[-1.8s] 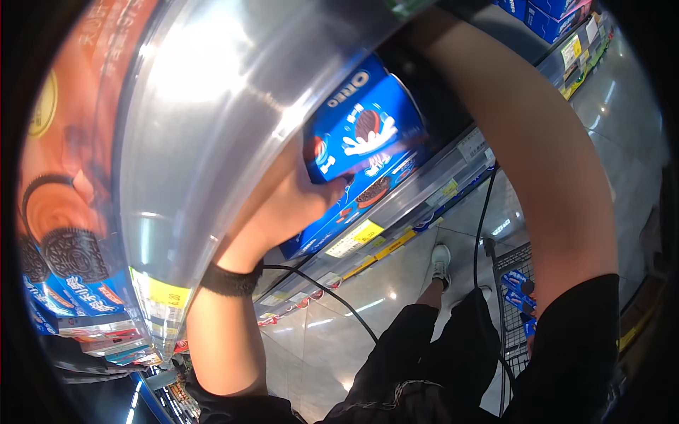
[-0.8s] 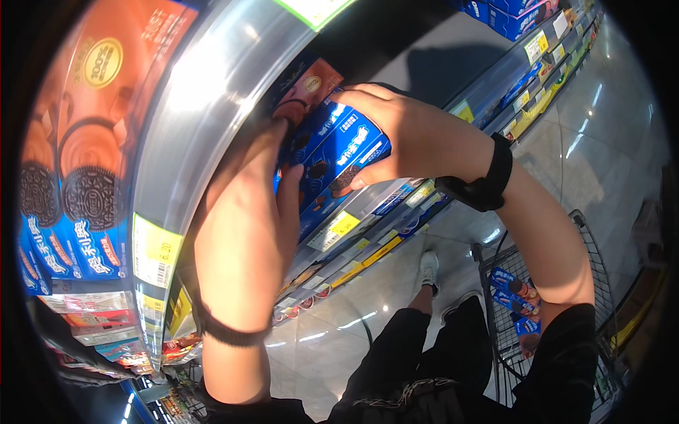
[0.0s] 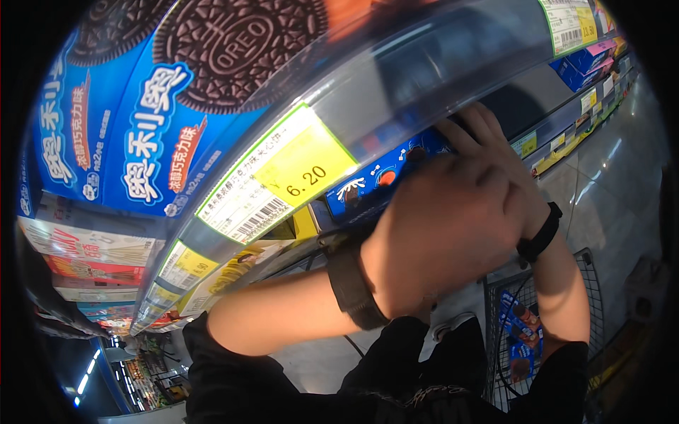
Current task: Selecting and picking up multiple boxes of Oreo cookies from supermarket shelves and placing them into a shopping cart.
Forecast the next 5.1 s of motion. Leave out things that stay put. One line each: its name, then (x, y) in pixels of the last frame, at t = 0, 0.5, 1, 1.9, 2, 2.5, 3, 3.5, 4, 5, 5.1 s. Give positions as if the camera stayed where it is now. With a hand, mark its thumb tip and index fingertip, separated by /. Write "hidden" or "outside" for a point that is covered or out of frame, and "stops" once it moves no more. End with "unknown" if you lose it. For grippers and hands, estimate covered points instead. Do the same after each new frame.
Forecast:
blue and brown Oreo box: (387, 178) (398, 183) (374, 199) (374, 199) (374, 199) (374, 199) (374, 199) (374, 199) (374, 199) (445, 153) (445, 154)
left hand: (486, 221)/(491, 200) (400, 329)/(403, 316) (243, 315)/(191, 315) (273, 291)/(221, 282) (267, 292)/(219, 288) (178, 308)/(173, 309) (175, 296)/(173, 292) (174, 295)/(171, 291) (245, 335)/(231, 321) (422, 199)/(387, 149) (417, 200)/(380, 148)
right hand: (445, 172)/(438, 115) (446, 180)/(440, 116) (303, 272)/(308, 195) (285, 246)/(299, 200) (287, 251)/(300, 207) (292, 249)/(311, 194) (298, 239)/(318, 194) (292, 243)/(313, 187) (447, 188)/(432, 111) (487, 158)/(461, 97) (489, 156)/(460, 91)

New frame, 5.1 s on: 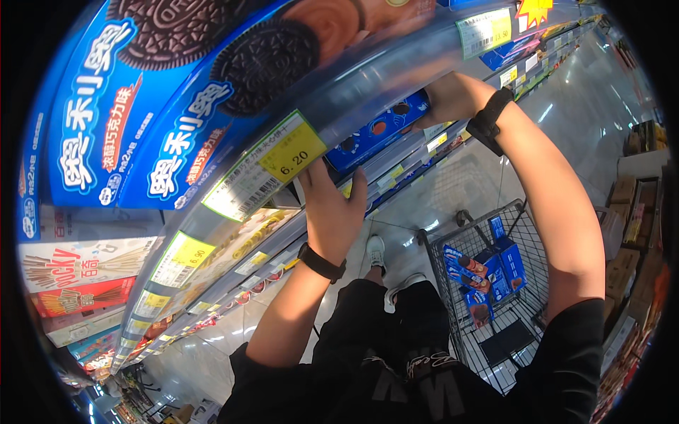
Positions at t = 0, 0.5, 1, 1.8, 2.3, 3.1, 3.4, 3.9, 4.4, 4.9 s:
blue and brown Oreo box: (379, 131) (447, 167) (481, 270) (479, 308) (469, 307) (320, 170) (338, 153) (351, 140) (353, 135) (329, 134)
blue and brown Oreo box: hidden (435, 141) (473, 264) (482, 256) (471, 251) (304, 145) (327, 123) (347, 112) stops
left hand: (357, 173)/(320, 132) (367, 175)/(350, 143) (454, 311)/(477, 259) (475, 284)/(482, 202) (469, 283)/(471, 207) (370, 221)/(366, 188) (350, 207)/(340, 177) (347, 194)/(336, 165) (338, 156)/(331, 116) (324, 154)/(310, 114)
right hand: (417, 129)/(389, 76) (490, 144)/(491, 97) (506, 244)/(503, 253) (465, 276)/(483, 203) (460, 279)/(480, 204) (372, 148)/(338, 116) (383, 132)/(379, 104) (548, 275)/(572, 251) (564, 333)/(577, 317) (571, 349)/(580, 338)

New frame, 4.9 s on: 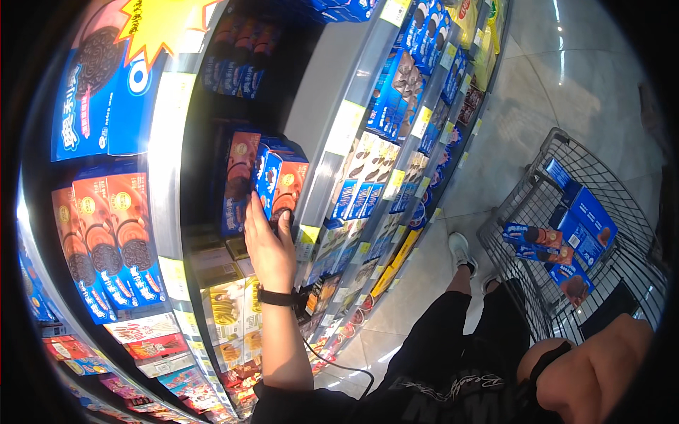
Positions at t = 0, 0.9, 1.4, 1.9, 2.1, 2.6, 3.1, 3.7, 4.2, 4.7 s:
blue and brown Oreo box: (539, 252) (539, 252) (526, 240) (569, 267) (573, 277) (570, 285) (566, 286) (565, 268) hidden hidden
blue and brown Oreo box: (533, 234) (533, 234) (557, 257) (590, 282) (594, 292) (594, 298) (592, 297) (597, 280) (604, 268) (453, 247)
left hand: (285, 215)/(253, 195) (540, 255)/(549, 228) (535, 259)/(542, 236) (565, 284)/(585, 254) (568, 294)/(591, 263) (567, 299)/(589, 270) (563, 303)/(585, 270) (560, 272)/(577, 253) (567, 284)/(580, 233) (443, 304)/(449, 263)

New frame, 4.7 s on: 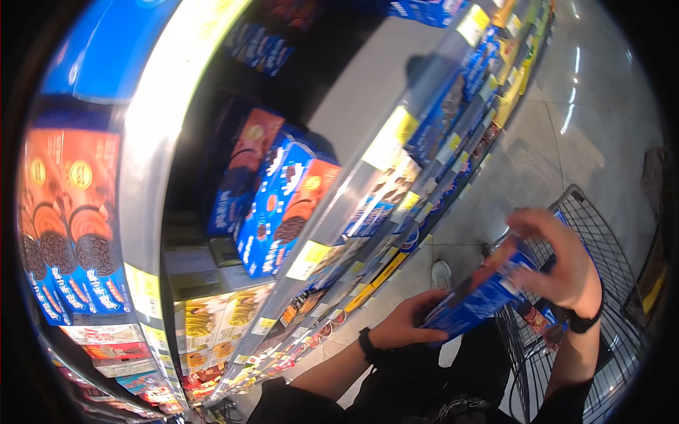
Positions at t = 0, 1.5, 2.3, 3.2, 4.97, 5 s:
blue and brown Oreo box: (242, 170) (267, 153) (484, 145) (384, 260) (410, 315) (412, 315)
blue and brown Oreo box: (480, 291) (437, 319) (434, 316) (309, 343) (372, 365) (373, 364)
blue and brown Oreo box: hidden hidden (242, 156) hidden (282, 100) (289, 99)
left hand: (447, 342)/(455, 299) (409, 354)/(417, 321) (402, 356)/(413, 318) (344, 371)/(358, 322) (368, 392)/(377, 344) (369, 392)/(378, 344)
right hand: (512, 285)/(520, 224) (283, 173)/(264, 114) (569, 186)/(581, 135) (444, 285)/(442, 232) (289, 148)/(286, 71) (294, 147)/(290, 70)

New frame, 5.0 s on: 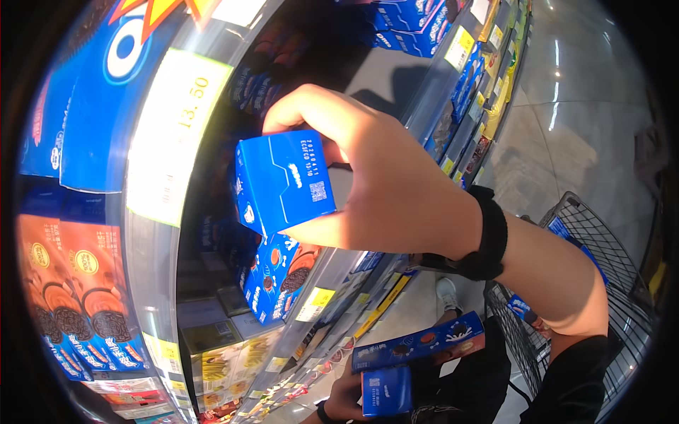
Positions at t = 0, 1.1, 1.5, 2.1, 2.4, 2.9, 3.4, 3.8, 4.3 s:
blue and brown Oreo box: (419, 342) (509, 314) (529, 292) (535, 292) stops
blue and brown Oreo box: (386, 391) (529, 312) (545, 283) (547, 294) (512, 330) (479, 327) (472, 319) (466, 344) (444, 334)
blue and brown Oreo box: (284, 182) (595, 296) (580, 314) (542, 302) (538, 281) stops
left hand: (385, 417)/(389, 372) (512, 356)/(510, 328) (543, 301)/(537, 298) (529, 328)/(526, 300) (489, 343)/(501, 301) (453, 348)/(447, 290) (450, 371)/(451, 313) (442, 392)/(441, 325) (419, 377)/(411, 309)
right hand: (294, 220)/(281, 143) (613, 307)/(616, 301) (596, 325)/(589, 328) (551, 303)/(547, 311) (547, 309)/(557, 280) (473, 366)/(505, 293) (471, 344)/(515, 281) (476, 360)/(510, 306) (453, 349)/(488, 288)

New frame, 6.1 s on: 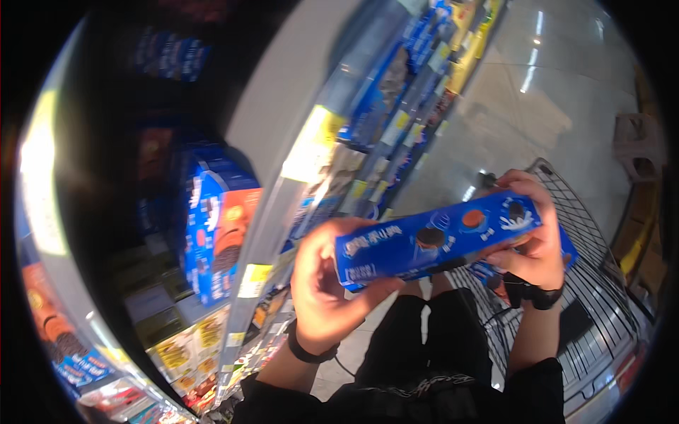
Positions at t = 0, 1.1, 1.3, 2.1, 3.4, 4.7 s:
blue and brown Oreo box: (505, 266) (505, 266) (505, 266) (505, 266) (501, 291) (465, 363)
blue and brown Oreo box: (437, 240) (190, 192) (184, 190) hidden hidden hidden
blue and brown Oreo box: (505, 250) (505, 250) (505, 250) (505, 250) (519, 253) (513, 352)
left hand: (399, 288)/(354, 222) (186, 219)/(166, 204) (193, 210)/(174, 196) (479, 287)/(480, 269) (456, 335)/(458, 322) (477, 358)/(484, 319)
right hand: (487, 263)/(512, 190) (185, 148)/(178, 135) (179, 150)/(172, 120) (493, 285)/(505, 249) (507, 298)/(532, 259) (484, 361)/(496, 335)

